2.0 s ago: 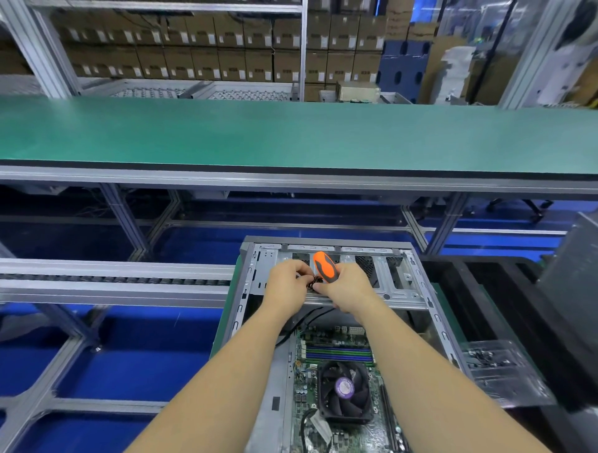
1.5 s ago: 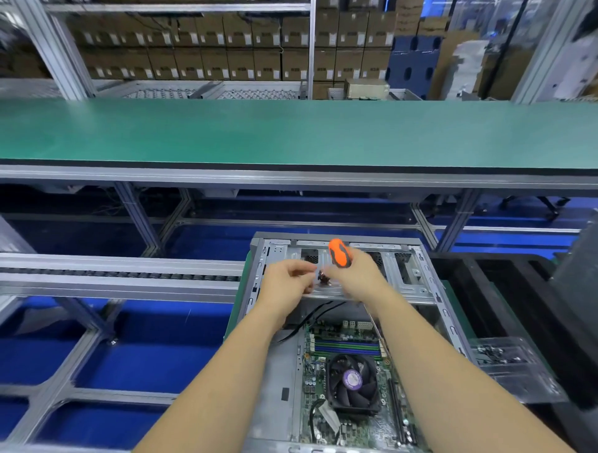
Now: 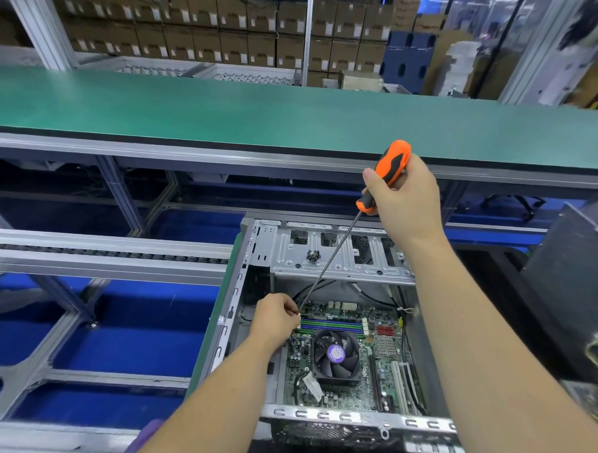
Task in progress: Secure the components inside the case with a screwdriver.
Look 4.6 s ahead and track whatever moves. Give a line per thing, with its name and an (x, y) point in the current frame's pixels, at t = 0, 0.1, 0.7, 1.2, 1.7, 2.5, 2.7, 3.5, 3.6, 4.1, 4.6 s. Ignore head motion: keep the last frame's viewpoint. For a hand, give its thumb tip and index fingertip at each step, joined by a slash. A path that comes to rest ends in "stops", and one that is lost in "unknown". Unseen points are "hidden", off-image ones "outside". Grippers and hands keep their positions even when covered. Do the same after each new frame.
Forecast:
orange and black screwdriver: (372, 196) (373, 196) (373, 199) (373, 199) (352, 205) (325, 214) (325, 214) (324, 216) stops
right hand: (368, 171)/(380, 181) (371, 171)/(383, 179) (373, 174)/(383, 183) (372, 175)/(383, 184) (347, 194)/(355, 178) (314, 206)/(321, 166) (316, 204)/(323, 164) (320, 208)/(318, 167) (316, 211)/(316, 169) (309, 206)/(314, 155) (311, 206)/(317, 161)

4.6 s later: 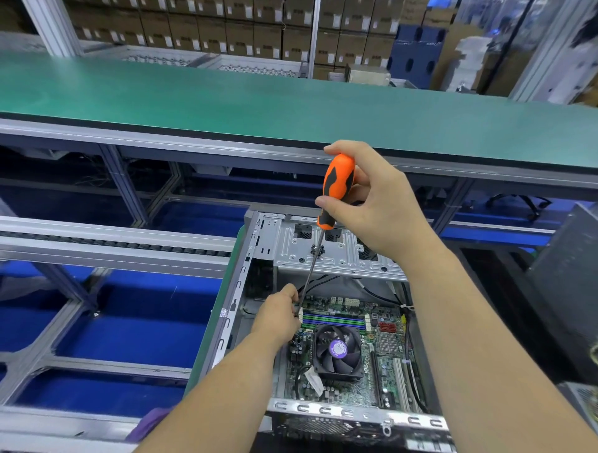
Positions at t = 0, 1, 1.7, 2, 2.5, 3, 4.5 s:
orange and black screwdriver: (329, 212) (324, 222) (323, 223) (321, 225) (304, 227) (302, 226) (308, 228)
left hand: (290, 323)/(295, 306) (289, 342)/(284, 371) (287, 348)/(286, 373) (288, 347)/(286, 372) (288, 295)/(303, 286) (299, 292)/(301, 298) (297, 293)/(304, 293)
right hand: (318, 199)/(326, 153) (312, 211)/(318, 169) (310, 214)/(316, 172) (308, 215)/(315, 175) (283, 224)/(287, 177) (297, 219)/(285, 169) (297, 222)/(291, 179)

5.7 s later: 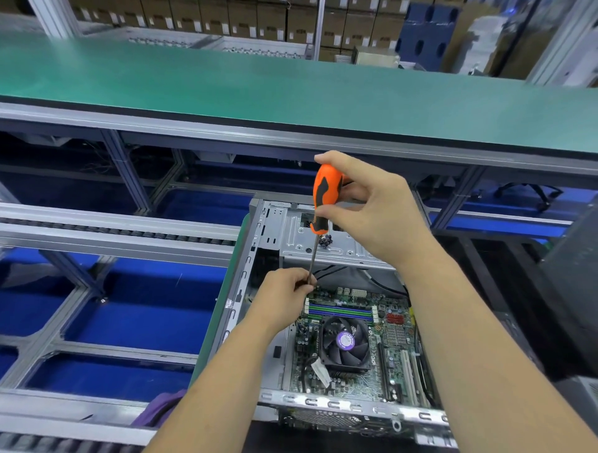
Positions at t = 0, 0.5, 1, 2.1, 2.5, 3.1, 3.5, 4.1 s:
orange and black screwdriver: (321, 218) (320, 216) (319, 218) (318, 228) (325, 222) (345, 210) (351, 207) (356, 201)
left hand: (306, 286)/(314, 286) (306, 284)/(315, 286) (307, 284)/(313, 287) (301, 285)/(306, 290) (307, 286)/(312, 289) (288, 310)/(294, 308) (294, 314)/(296, 305) (292, 308)/(297, 307)
right hand: (317, 212)/(314, 157) (319, 211)/(312, 151) (316, 211)/(307, 157) (310, 220)/(312, 179) (317, 215)/(315, 163) (339, 199)/(343, 147) (348, 194)/(356, 145) (353, 189)/(361, 140)

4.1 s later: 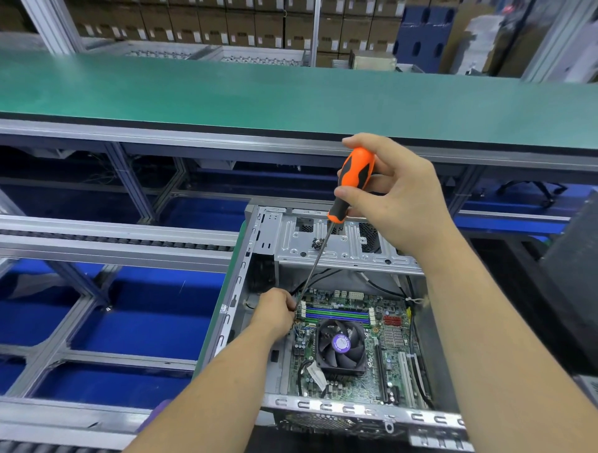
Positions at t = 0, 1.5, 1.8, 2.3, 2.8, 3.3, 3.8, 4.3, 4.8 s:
orange and black screwdriver: (342, 205) (355, 197) (340, 201) (328, 210) (326, 218) (320, 219) (315, 219) stops
left hand: (289, 312)/(294, 311) (291, 311)/(301, 306) (293, 313)/(302, 308) (291, 315)/(302, 311) (287, 321)/(302, 316) (288, 320)/(303, 313) (283, 322)/(298, 312) (297, 323)/(299, 319) (293, 324)/(293, 319)
right hand: (339, 193)/(343, 146) (351, 183)/(361, 141) (333, 187)/(340, 143) (317, 196)/(322, 150) (316, 205)/(320, 164) (308, 206)/(310, 166) (302, 207)/(304, 165) stops

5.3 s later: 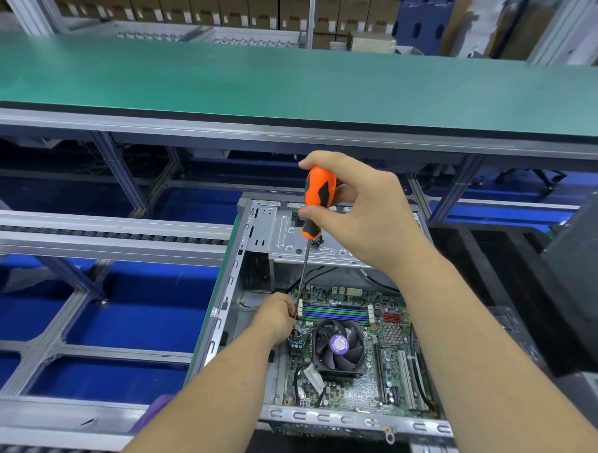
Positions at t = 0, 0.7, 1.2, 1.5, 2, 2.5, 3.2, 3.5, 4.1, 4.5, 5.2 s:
orange and black screwdriver: (313, 221) (306, 229) (303, 227) (299, 232) (307, 227) (312, 232) (300, 238) (305, 235) (315, 231) (309, 228) (299, 232)
left hand: (289, 321)/(291, 320) (278, 317)/(290, 319) (280, 319)/(291, 318) (277, 317)/(287, 320) (279, 318)/(293, 319) (283, 319)/(293, 322) (286, 321)/(291, 322) (283, 320)/(291, 322) (286, 321)/(294, 321) (299, 314)/(301, 311) (295, 305)/(296, 309)
right hand: (298, 211)/(300, 167) (292, 218)/(289, 171) (302, 215)/(287, 163) (291, 215)/(278, 171) (305, 216)/(291, 174) (298, 224)/(296, 181) (293, 229)/(276, 191) (288, 222)/(287, 186) (301, 217)/(304, 179) (302, 222)/(294, 178) (296, 227)/(272, 184)

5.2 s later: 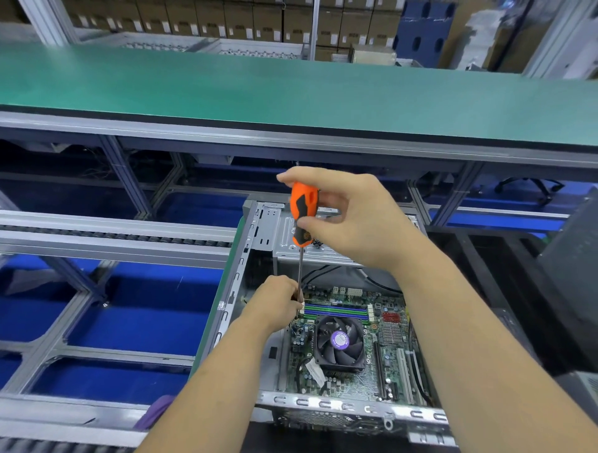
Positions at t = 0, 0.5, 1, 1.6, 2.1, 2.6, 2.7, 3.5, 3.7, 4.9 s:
orange and black screwdriver: (303, 231) (307, 226) (314, 223) (315, 221) (319, 219) (323, 216) (322, 216) (331, 211) (332, 210) (330, 199)
left hand: (298, 303)/(299, 307) (301, 299)/(300, 307) (298, 299)/(302, 305) (298, 297)/(304, 304) (286, 319)/(291, 321) (293, 320)/(293, 316) (292, 321)/(293, 316) (288, 318)/(298, 312) (288, 306)/(295, 299) (292, 308)/(304, 298)
right hand: (301, 222)/(280, 182) (301, 220)/(291, 178) (304, 219)/(299, 170) (307, 209)/(304, 158) (313, 211)/(309, 164) (317, 206)/(314, 163) (317, 206)/(314, 163) (327, 198)/(328, 156) (329, 196)/(330, 154) (327, 189)/(326, 145)

